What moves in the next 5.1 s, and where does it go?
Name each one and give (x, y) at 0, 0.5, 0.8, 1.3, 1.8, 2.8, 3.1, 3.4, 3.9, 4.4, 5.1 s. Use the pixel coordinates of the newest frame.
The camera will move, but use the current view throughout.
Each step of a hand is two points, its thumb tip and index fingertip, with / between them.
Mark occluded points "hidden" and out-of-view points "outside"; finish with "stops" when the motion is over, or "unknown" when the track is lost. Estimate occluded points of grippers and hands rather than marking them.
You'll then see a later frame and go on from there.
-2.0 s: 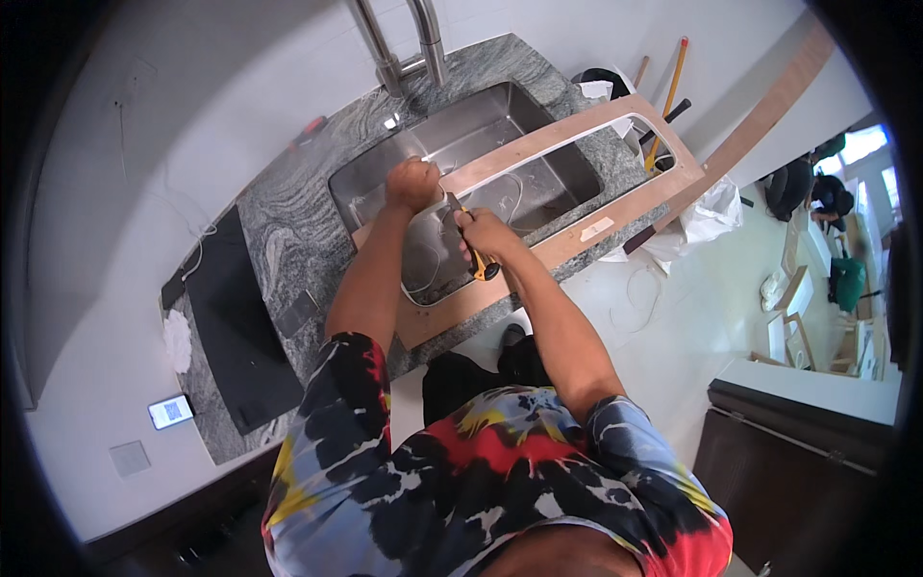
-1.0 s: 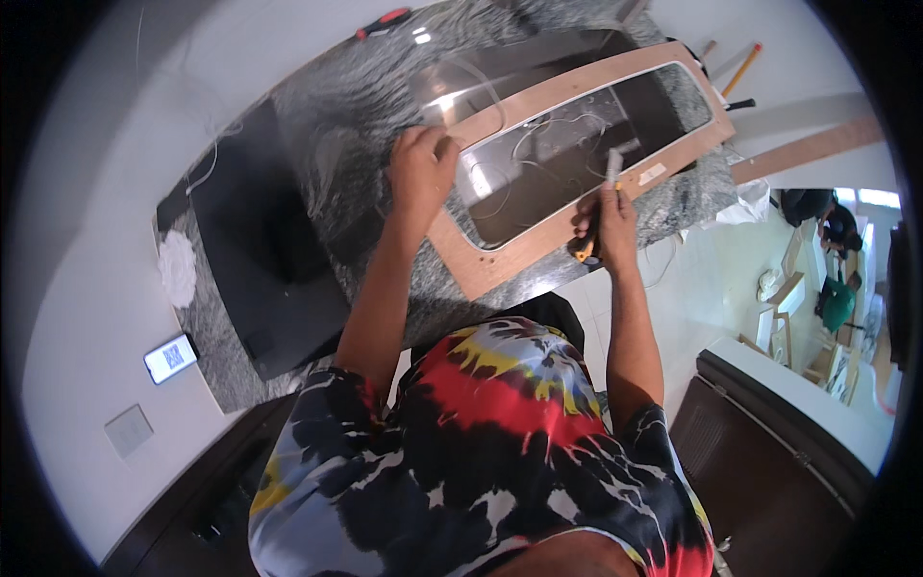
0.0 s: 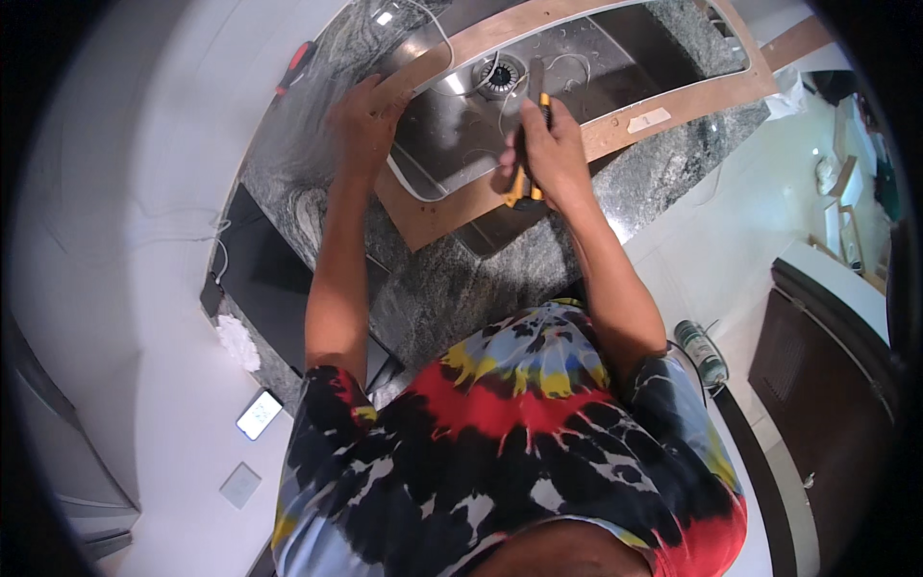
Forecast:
yellow and black utility knife: (529, 144) (462, 126) (475, 125) (466, 138) (463, 143) (456, 139) (487, 124) (471, 136) (462, 143) stops
plywood frame with white-edged cutout: (570, 94) (560, 107) (551, 112) (541, 115) stops
white edge banding strip: (437, 22) (425, 25) (443, 42) (450, 66) (452, 67) (450, 68) (456, 69) (449, 61) (452, 76) stops
left hand: (405, 96)/(380, 78) (462, 50)/(442, 53) (461, 57)/(446, 56) (445, 48)/(435, 48) (441, 50)/(438, 56) (436, 46)/(432, 55) (443, 45)/(433, 56) (418, 58)/(398, 66) (442, 51)/(428, 68) (438, 52)/(422, 68) (433, 51)/(422, 66)
right hand: (524, 104)/(521, 116) (463, 86)/(459, 105) (483, 85)/(472, 101) (461, 98)/(455, 120) (454, 106)/(452, 129) (450, 100)/(447, 122) (485, 81)/(492, 102) (466, 97)/(462, 120) (455, 104)/(451, 128) stops

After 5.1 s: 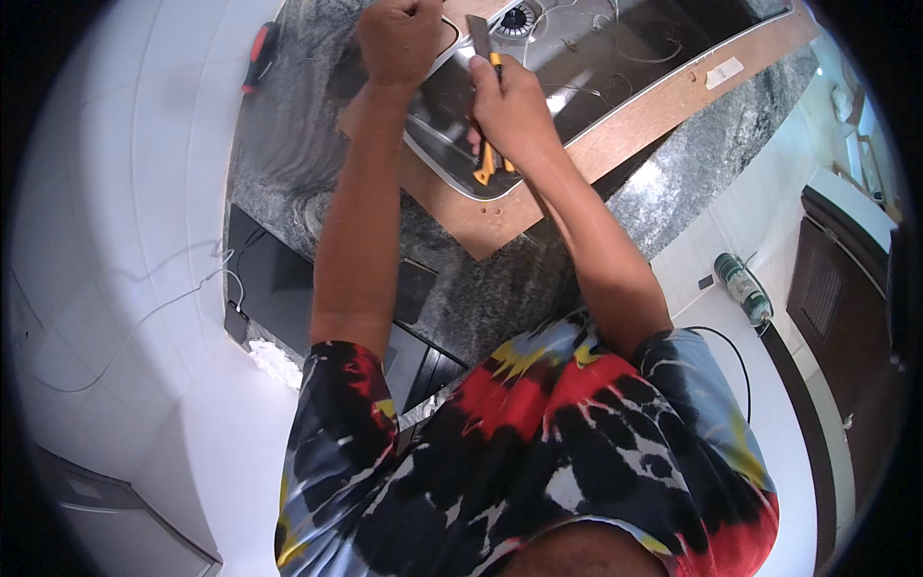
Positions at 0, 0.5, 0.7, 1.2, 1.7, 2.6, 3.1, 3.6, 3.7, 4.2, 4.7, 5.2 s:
yellow and black utility knife: (487, 105) (486, 116) (486, 116) (487, 115) (474, 109) (473, 115) (478, 120) (469, 117) (466, 117) (456, 115) (460, 113) (463, 111)
white edge banding strip: (450, 23) (451, 25) (452, 30) (442, 24) (433, 28) (427, 29) (421, 33) (423, 30) (423, 31) (414, 37) (414, 37) (362, 29)
left hand: outside/(417, 20) (423, 0)/(417, 18) outside/(411, 19) (421, 7)/(404, 31) (410, 3)/(395, 27) (391, 9)/(386, 27) (382, 13)/(374, 30) (386, 7)/(378, 25) (387, 7)/(376, 26) (402, 63)/(374, 95) (397, 55)/(366, 70) (442, 33)/(419, 53)
right hand: (470, 62)/(474, 89) (464, 76)/(471, 101) (465, 75)/(472, 102) (464, 75)/(471, 104) (450, 64)/(455, 94) (446, 73)/(455, 98) (451, 80)/(461, 105) (444, 77)/(451, 107) (436, 79)/(444, 109) (433, 75)/(441, 98) stops

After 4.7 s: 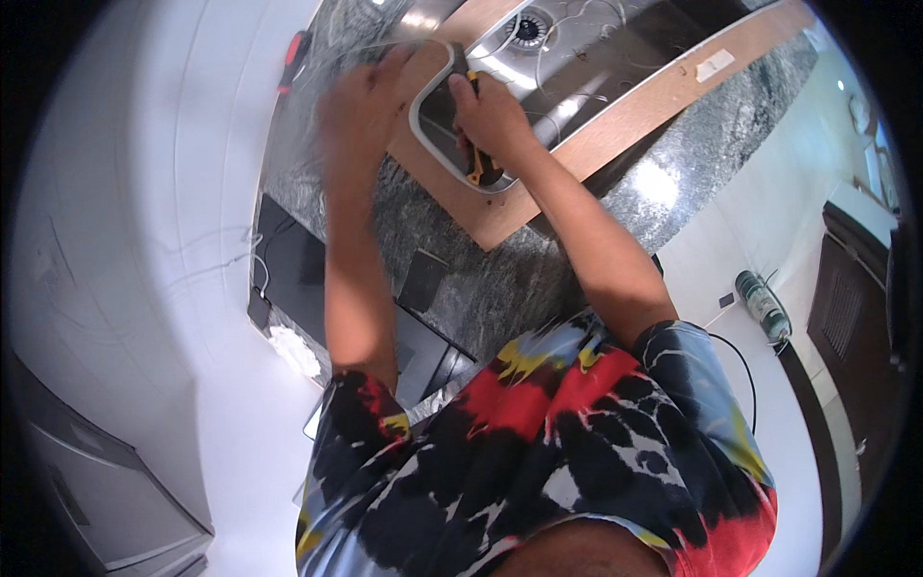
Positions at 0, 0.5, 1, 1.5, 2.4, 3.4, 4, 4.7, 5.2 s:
yellow and black utility knife: (473, 118) (477, 117) (471, 117) (473, 127) (462, 126) (490, 106) (465, 135) (454, 149) (464, 151)
white edge banding strip: (407, 42) (379, 40) (404, 29) (435, 55) (432, 56) (398, 20) (398, 34) (398, 28) (396, 39)
left hand: (413, 64)/(388, 77) (453, 44)/(435, 63) (434, 41)/(421, 57) (427, 39)/(423, 51) (420, 40)/(418, 51) (341, 112)/(320, 113) (436, 52)/(414, 58) (412, 52)/(405, 56) (410, 49)/(406, 56)
right hand: (451, 80)/(461, 98) (452, 81)/(459, 103) (454, 78)/(459, 95) (454, 94)/(460, 113) (441, 88)/(455, 102) (467, 70)/(474, 92) (449, 100)/(452, 115) (439, 115)/(449, 129) (441, 112)/(455, 128)

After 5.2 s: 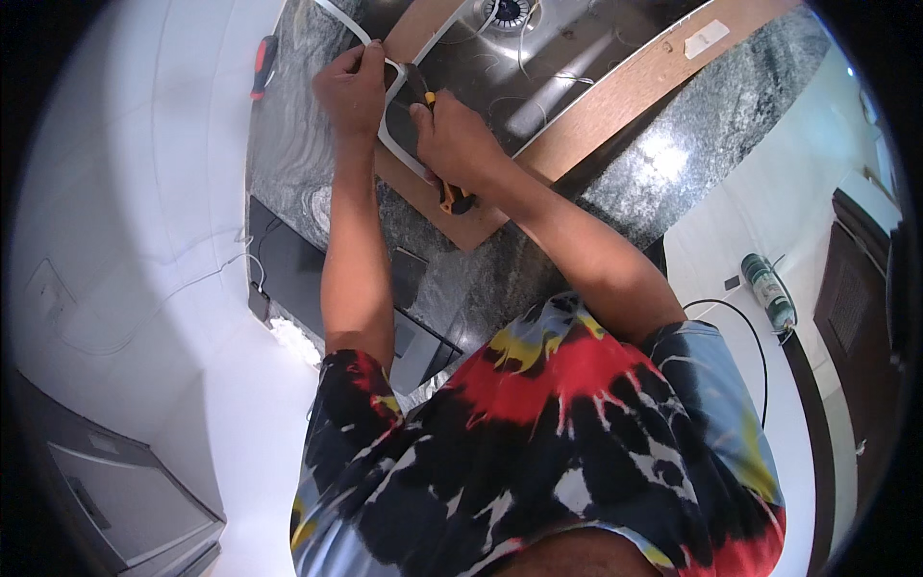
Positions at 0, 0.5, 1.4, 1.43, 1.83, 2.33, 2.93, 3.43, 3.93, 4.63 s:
yellow and black utility knife: (440, 144) (431, 135) (437, 136) (438, 135) (434, 132) (439, 148) (450, 153) (452, 145) (455, 126) (458, 156)
white edge banding strip: (361, 33) (357, 40) (349, 60) (343, 57) (339, 56) (348, 48) (349, 55) (355, 57) (346, 53) (331, 76)
left hand: (375, 43)/(374, 50) (368, 47)/(371, 53) (385, 80)/(362, 100) (387, 84)/(363, 103) (394, 57)/(380, 74) (370, 58)/(371, 71) (372, 64)/(372, 72) (370, 60)/(366, 69) (364, 56)/(366, 75) (355, 75)/(350, 87)
right hand: (413, 106)/(431, 120) (401, 99)/(419, 115) (402, 109)/(417, 123) (403, 109)/(417, 123) (399, 104)/(414, 112) (410, 113)/(429, 124) (419, 117)/(439, 126) (417, 113)/(439, 125) (421, 90)/(445, 86) (419, 120)/(445, 127)

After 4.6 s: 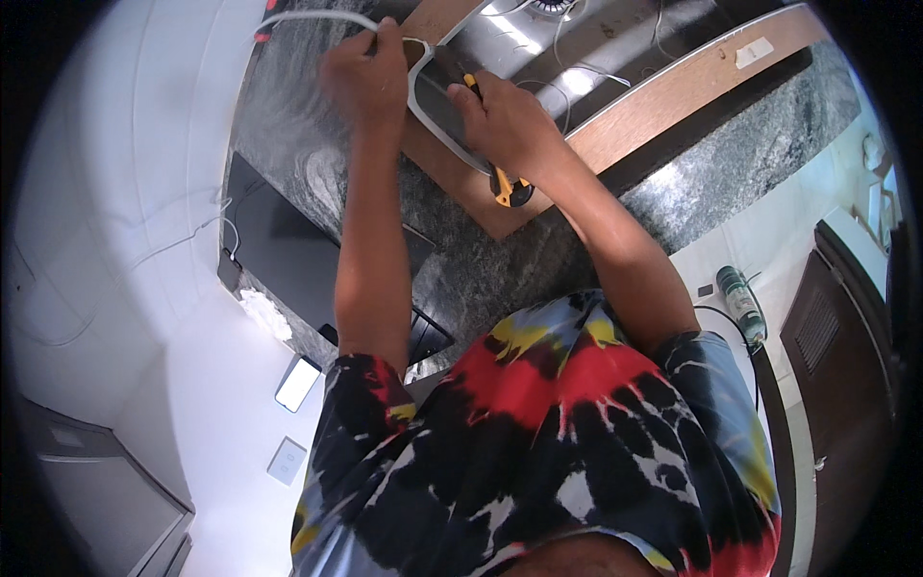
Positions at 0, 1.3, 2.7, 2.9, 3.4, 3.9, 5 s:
yellow and black utility knife: (485, 131) (487, 117) (473, 130) (471, 128) (466, 135) (460, 129) (460, 112)
white edge banding strip: (358, 20) (330, 44) (357, 28) (363, 12) (370, 22) (363, 25) (329, 49)
left hand: (386, 24)/(374, 37) (365, 40)/(365, 61) (421, 38)/(397, 48) (412, 36)/(398, 36) (387, 33)/(381, 36) (386, 34)/(380, 39) (410, 45)/(391, 55)
right hand: (451, 85)/(472, 98) (450, 69)/(470, 86) (437, 86)/(456, 101) (437, 85)/(453, 98) (434, 93)/(455, 107) (424, 87)/(446, 106) (413, 76)/(433, 83)

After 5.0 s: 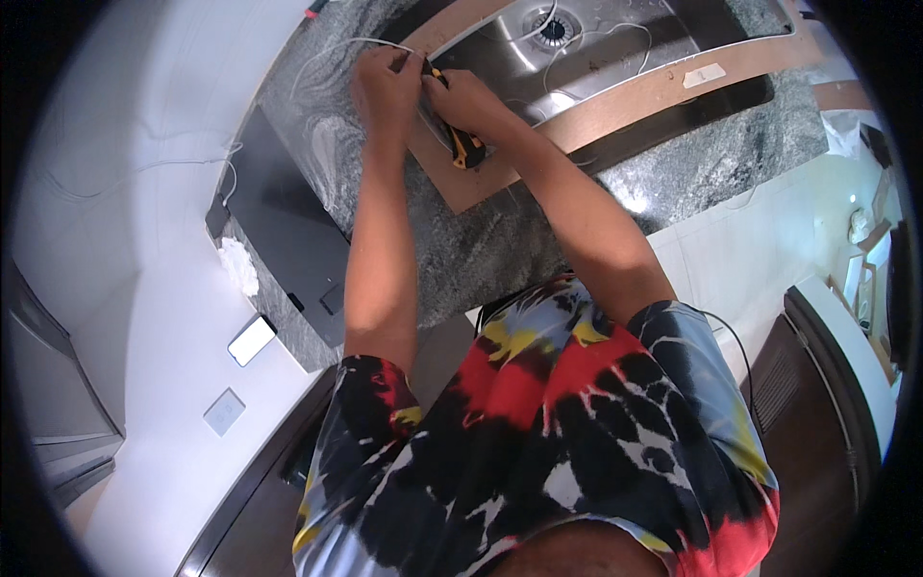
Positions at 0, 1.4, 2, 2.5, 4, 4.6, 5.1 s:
yellow and black utility knife: (450, 115) (451, 131) (449, 139) (442, 134) (476, 116) (474, 124) (474, 115)
plywood frame with white-edged cutout: (588, 52) (589, 60) (584, 65) (581, 65) (594, 40) (582, 36) (581, 34)
white edge banding strip: (358, 40) (375, 26) (360, 45) (353, 49) (401, 93) stops
left hand: (421, 52)/(404, 57) (405, 46)/(394, 52) (379, 57)/(382, 60) (375, 56)/(378, 60) (373, 88)/(382, 95) (368, 87)/(373, 95) (368, 90)/(374, 98)
right hand: (418, 77)/(433, 88) (429, 92)/(444, 106) (426, 105)/(442, 117) (411, 101)/(429, 109) (431, 100)/(455, 109) (429, 108)/(453, 113) (423, 105)/(454, 108)

